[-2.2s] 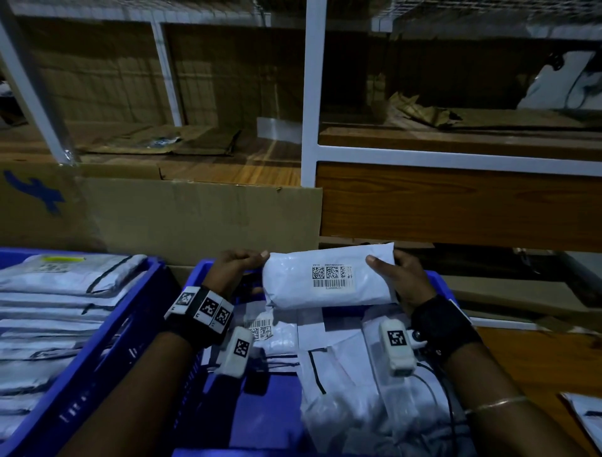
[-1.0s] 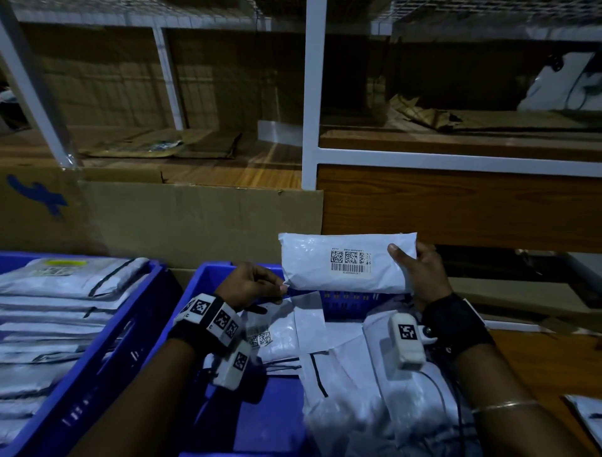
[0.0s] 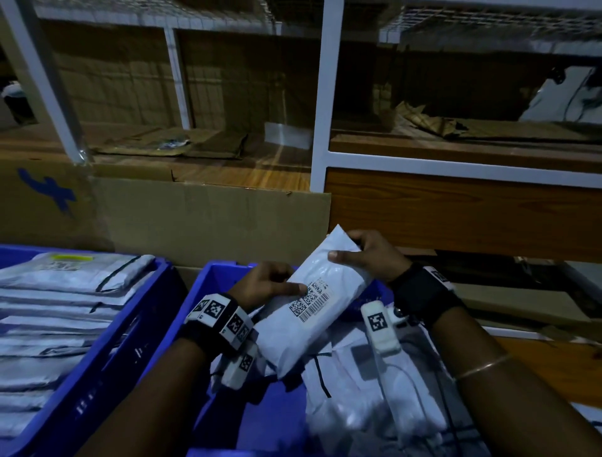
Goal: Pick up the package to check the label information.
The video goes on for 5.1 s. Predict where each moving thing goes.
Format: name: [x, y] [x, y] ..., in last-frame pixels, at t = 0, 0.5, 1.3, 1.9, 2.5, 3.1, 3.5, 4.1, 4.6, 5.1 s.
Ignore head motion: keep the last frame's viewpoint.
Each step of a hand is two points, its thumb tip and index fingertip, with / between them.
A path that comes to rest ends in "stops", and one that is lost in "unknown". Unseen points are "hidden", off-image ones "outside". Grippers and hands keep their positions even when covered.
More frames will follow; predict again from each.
white mailer with barcode label: [309, 301] [300, 276] [309, 286] [300, 299] [288, 313] [286, 321] [280, 323] [279, 320] [278, 319] hidden
small white mailer with barcode label: [270, 380] [270, 380] [270, 380] [270, 380] [270, 380] [270, 380] [270, 380] [270, 380] [270, 380] [277, 331]
left hand: [305, 288]/[301, 285] [292, 268]/[292, 263] [268, 259]/[260, 241] [262, 272]/[246, 256] [264, 298]/[264, 300] [260, 290]/[262, 293] [260, 293]/[260, 294] [261, 290]/[261, 291] [258, 288]/[258, 288] [263, 290]/[261, 292]
right hand: [331, 254]/[329, 249] [327, 275]/[330, 261] [335, 288]/[335, 274] [333, 282]/[332, 278] [303, 285]/[311, 280] [307, 331]/[300, 308] [297, 332]/[290, 312] [289, 354]/[289, 349] [286, 355]/[287, 345] [308, 298]/[308, 300]

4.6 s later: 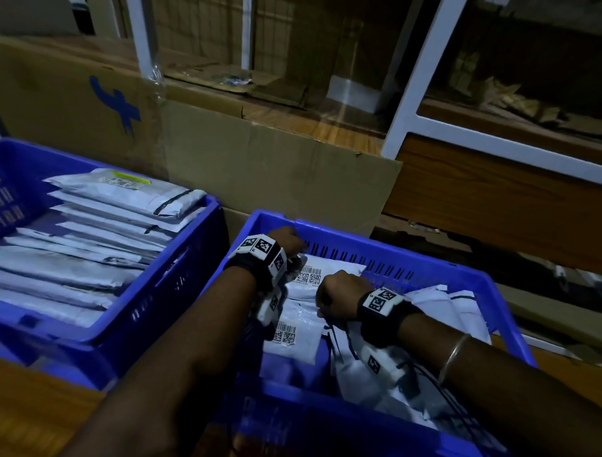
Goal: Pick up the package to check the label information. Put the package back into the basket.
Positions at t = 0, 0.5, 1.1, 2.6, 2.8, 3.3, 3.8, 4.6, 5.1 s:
small white mailer with barcode label: [295, 332] [312, 290] [329, 278] [309, 280] [308, 280] [307, 277] [322, 280] [316, 284] [310, 273]
left hand: [301, 245]/[299, 245] [307, 247]/[303, 249] [309, 250]/[303, 253] [303, 247]/[300, 248] [305, 249]/[299, 250] [307, 248]/[301, 250] [322, 247]/[310, 254] [319, 258]/[318, 262] [303, 241]/[305, 238]
right hand: [319, 313]/[320, 304] [351, 265]/[353, 266] [363, 253]/[369, 251] [316, 279]/[314, 263] [313, 285]/[315, 260] [315, 290]/[324, 268] [353, 290]/[349, 277] [328, 315]/[314, 286] [315, 289]/[325, 270]

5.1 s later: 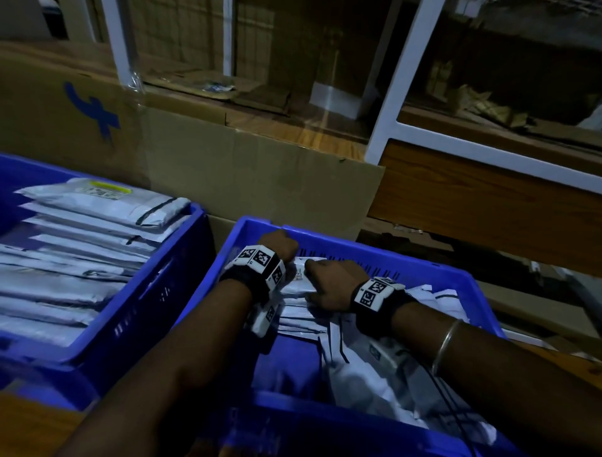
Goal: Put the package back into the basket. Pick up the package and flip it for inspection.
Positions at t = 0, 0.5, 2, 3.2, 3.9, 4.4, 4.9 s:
small white mailer with barcode label: [298, 278] [294, 281] [314, 286] [316, 291] stops
white mailer with yellow-striped label: [414, 358] [414, 358] [414, 358] [370, 277] [356, 263] [367, 281] [360, 272]
left hand: [290, 247]/[292, 244] [293, 255]/[292, 255] [305, 270]/[308, 259] [332, 234]/[323, 262] [351, 236]/[350, 246] [325, 273]/[339, 253] [311, 261]/[326, 246]
right hand: [304, 295]/[313, 275] [298, 289]/[316, 282] [355, 373]/[347, 356] [393, 236]/[392, 234] [368, 277]/[362, 270] [397, 272]/[396, 257] [393, 268]/[399, 255]

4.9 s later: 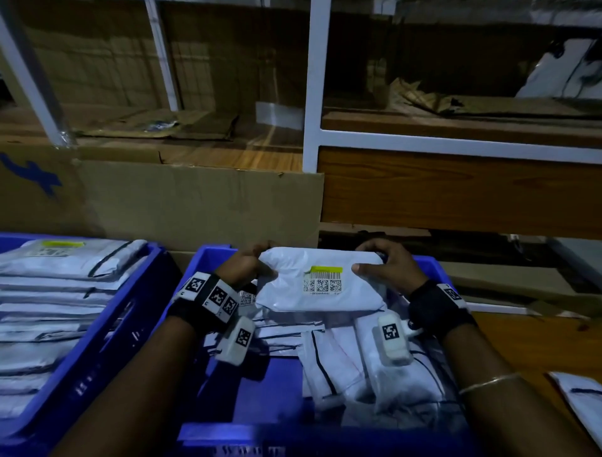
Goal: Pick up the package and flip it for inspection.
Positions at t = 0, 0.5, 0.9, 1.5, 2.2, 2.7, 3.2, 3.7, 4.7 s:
white mailer with yellow-striped label: [321, 280] [326, 277] [321, 280] [305, 271] [284, 285] [262, 290] [252, 294] [243, 300] [257, 306]
left hand: [270, 278]/[282, 260] [305, 277]/[287, 234] [292, 263]/[279, 241] [269, 244]/[260, 241] [250, 246]/[243, 252] [255, 283]/[251, 275] [259, 276]/[253, 279] [256, 271]/[251, 273] [280, 276]/[271, 280]
right hand: [354, 268]/[358, 255] [353, 270]/[358, 255] [350, 269]/[352, 254] [357, 262]/[356, 245] [332, 267]/[329, 256] [297, 269]/[297, 259] [280, 291]/[279, 272] [269, 309]/[262, 283] [315, 281]/[310, 272]

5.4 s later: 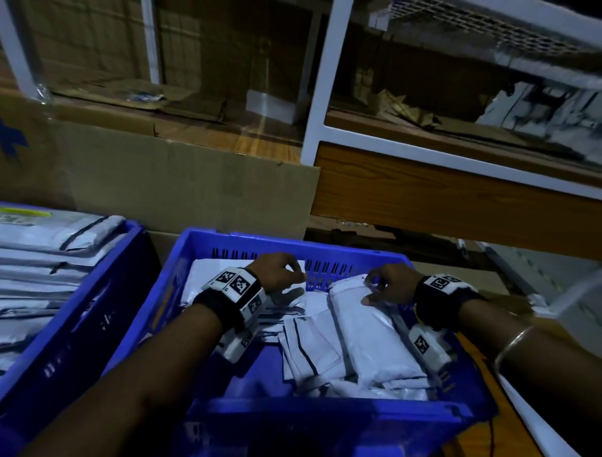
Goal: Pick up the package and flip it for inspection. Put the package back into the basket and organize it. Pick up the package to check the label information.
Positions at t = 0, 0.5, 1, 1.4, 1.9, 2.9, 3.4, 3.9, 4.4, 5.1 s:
plump white mailer with barcode label: [372, 330] [365, 330] [363, 285] [316, 253] [322, 249] [321, 245] [322, 250] [336, 239] [338, 241] [321, 259]
left hand: [306, 274]/[299, 276] [306, 273]/[299, 276] [308, 227]/[312, 254] [289, 222]/[300, 245] [289, 254]/[284, 218] [265, 217]/[264, 227] [256, 216]/[256, 222] [271, 219]/[271, 233] [279, 245]/[271, 255] [270, 212]/[267, 221]
right hand: [363, 300]/[369, 287] [355, 305]/[359, 272] [344, 265]/[343, 240] [328, 269]/[315, 248] [342, 251]/[341, 232] [349, 241]/[362, 222] [366, 229]/[364, 245] [381, 227]/[379, 232] [383, 227]/[383, 233] [336, 239]/[333, 232]

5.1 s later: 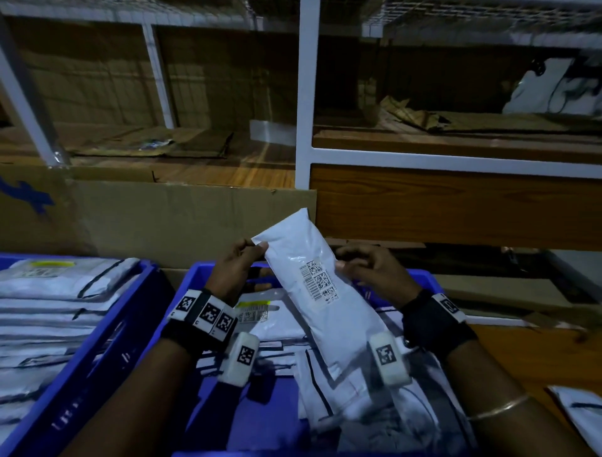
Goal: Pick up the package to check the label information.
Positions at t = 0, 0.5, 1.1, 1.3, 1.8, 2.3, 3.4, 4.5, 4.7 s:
plump white mailer with barcode label: [318, 290] [326, 264] [324, 276] [316, 273] [291, 292] [280, 301] [269, 309] [251, 306] [251, 306]
left hand: [266, 242]/[264, 252] [300, 273]/[293, 260] [285, 297]/[290, 273] [271, 274]/[269, 255] [251, 260]/[237, 245] [267, 299]/[256, 283] [256, 301]/[260, 288] [297, 294]/[297, 293] [296, 295]/[296, 295]
right hand: [338, 264]/[336, 256] [343, 248]/[345, 236] [367, 248]/[372, 239] [357, 264]/[365, 246] [325, 287]/[335, 267] [310, 298]/[318, 279] [281, 314]/[276, 290] [357, 364]/[346, 355] [325, 382]/[309, 373]

